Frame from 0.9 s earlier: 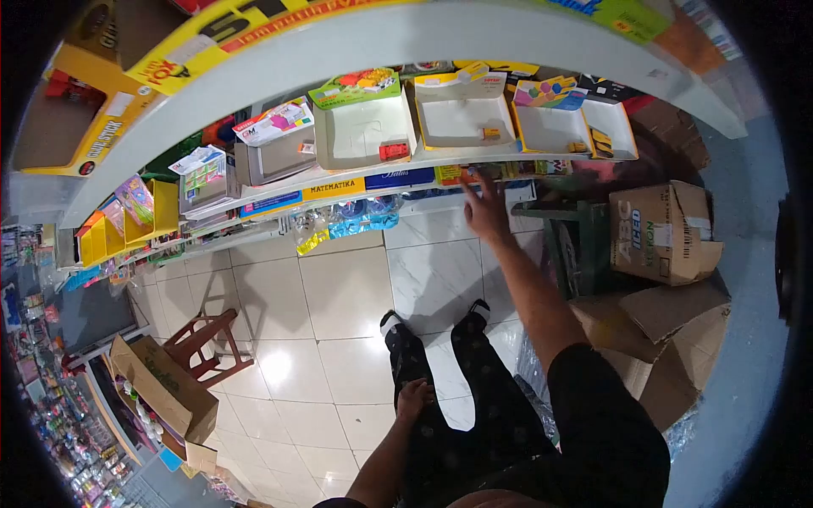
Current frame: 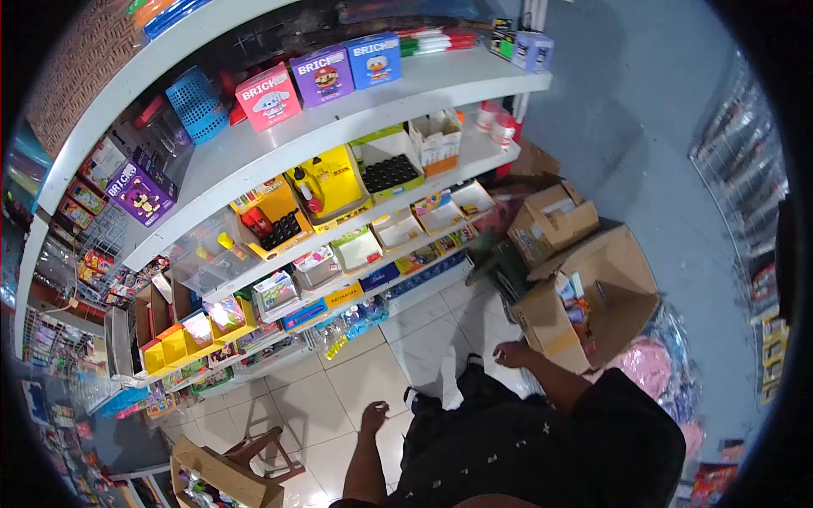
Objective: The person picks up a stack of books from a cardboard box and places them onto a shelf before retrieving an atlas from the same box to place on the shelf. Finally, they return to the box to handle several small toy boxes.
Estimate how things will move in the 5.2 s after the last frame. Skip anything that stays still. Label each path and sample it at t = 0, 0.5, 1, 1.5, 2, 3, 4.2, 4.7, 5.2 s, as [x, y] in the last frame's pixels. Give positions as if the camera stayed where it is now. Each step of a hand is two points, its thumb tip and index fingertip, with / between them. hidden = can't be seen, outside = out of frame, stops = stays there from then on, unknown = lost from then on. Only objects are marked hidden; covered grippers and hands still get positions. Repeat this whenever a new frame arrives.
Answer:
small yellow-orange item: hidden hidden hidden hidden [411, 232] [396, 286] [583, 328] hidden hidden
left hand: [389, 406]/[385, 403] [374, 435]/[376, 435] [376, 440]/[376, 440] [409, 429]/[410, 430] [425, 424]/[425, 427] [427, 439]/[423, 440] [451, 343]/[447, 350] [562, 323]/[561, 314] [579, 330]/[574, 324]
right hand: [496, 363]/[495, 355] [453, 355]/[452, 349] [427, 298]/[422, 285] [416, 249]/[406, 238] [418, 244]/[411, 239] [405, 293]/[397, 288] [579, 334]/[580, 330] [567, 342]/[563, 342] [580, 312]/[587, 307]

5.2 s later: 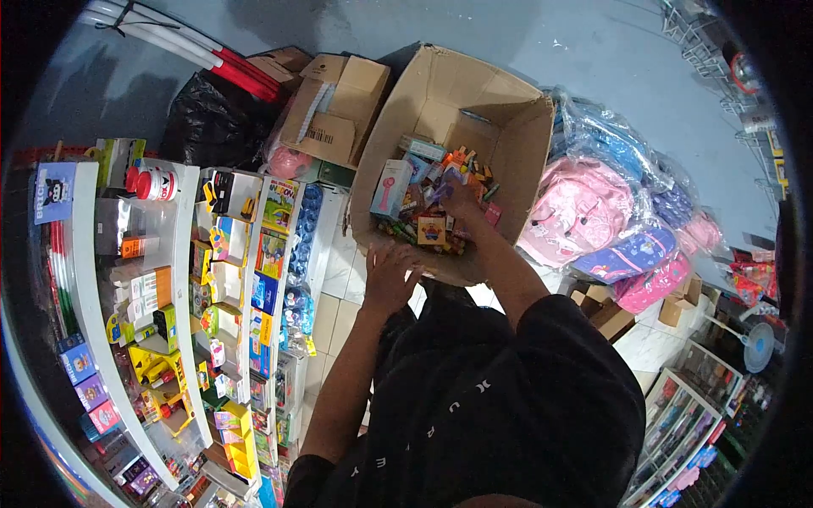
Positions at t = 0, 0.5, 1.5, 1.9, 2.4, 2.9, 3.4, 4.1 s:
small purple toy box: [445, 188] [457, 157] [472, 121] stops
small orange toy box: [471, 189] [479, 173] [497, 135] [497, 135] hidden hidden hidden hidden
pink toy box: [490, 215] [490, 215] [491, 215] [497, 166] [488, 125] stops
small pink and blue toy box: [465, 223] [465, 223] [478, 178] [482, 164] [473, 147] stops
right hand: [440, 198]/[449, 179] [455, 164]/[462, 150] [456, 246]/[455, 237] [464, 199]/[466, 180] [465, 232]/[464, 223] [454, 251]/[459, 240] [458, 236]/[458, 216] [446, 240]/[452, 220]

